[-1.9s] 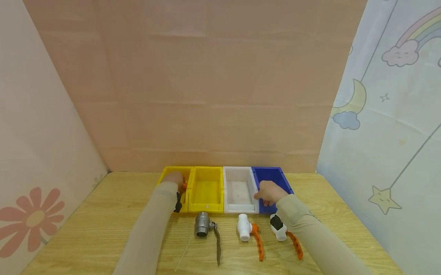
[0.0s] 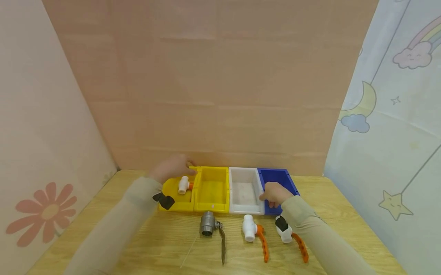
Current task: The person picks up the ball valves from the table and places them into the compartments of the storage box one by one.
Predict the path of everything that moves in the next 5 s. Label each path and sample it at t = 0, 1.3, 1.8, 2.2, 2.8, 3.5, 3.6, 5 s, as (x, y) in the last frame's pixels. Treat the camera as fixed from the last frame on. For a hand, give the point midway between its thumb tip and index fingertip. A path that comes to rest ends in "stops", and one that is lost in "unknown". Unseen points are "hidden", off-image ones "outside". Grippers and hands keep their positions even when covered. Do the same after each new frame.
left hand: (199, 172) (216, 223) (215, 220) (217, 222) stops

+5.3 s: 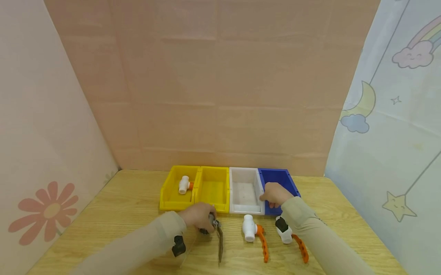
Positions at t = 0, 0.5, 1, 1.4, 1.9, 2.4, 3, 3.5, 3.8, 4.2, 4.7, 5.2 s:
steel ball valve with long lever: (209, 222) (208, 204) (212, 176) (211, 165) (211, 172) (213, 175) (216, 177) (215, 182) (215, 183) stops
left hand: (216, 229) (215, 211) (219, 182) (218, 170) (216, 178) (218, 180) (221, 181) (219, 185) (219, 186) stops

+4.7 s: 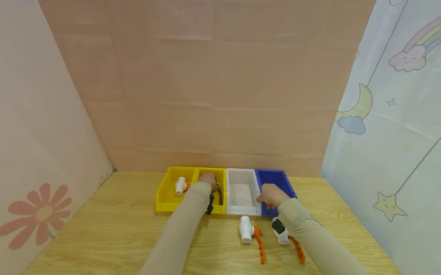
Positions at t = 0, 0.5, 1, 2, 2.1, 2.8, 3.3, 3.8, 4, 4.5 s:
steel ball valve with long lever: (213, 186) (213, 186) (213, 192) (214, 196) stops
left hand: (217, 189) (217, 189) (217, 196) (213, 179) (209, 180) (193, 205) (195, 220) stops
right hand: (264, 204) (264, 204) (267, 209) (266, 209) (266, 209) (271, 213) (271, 213) (272, 214) (271, 213) (274, 210)

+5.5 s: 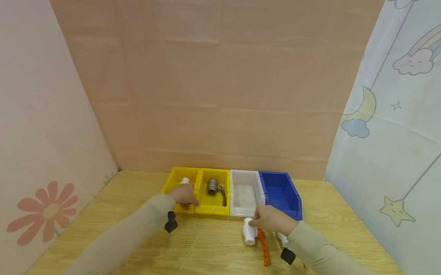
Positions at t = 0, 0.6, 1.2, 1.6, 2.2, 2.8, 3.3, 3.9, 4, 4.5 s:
white ball valve with orange handle: (252, 231) (252, 232) (252, 232) (252, 231) (253, 231) (252, 227) (253, 194) (248, 178) (247, 177) (245, 182)
right hand: (258, 227) (254, 235) (251, 236) (251, 236) (251, 236) (252, 230) (252, 198) (245, 180) (243, 180) (244, 185)

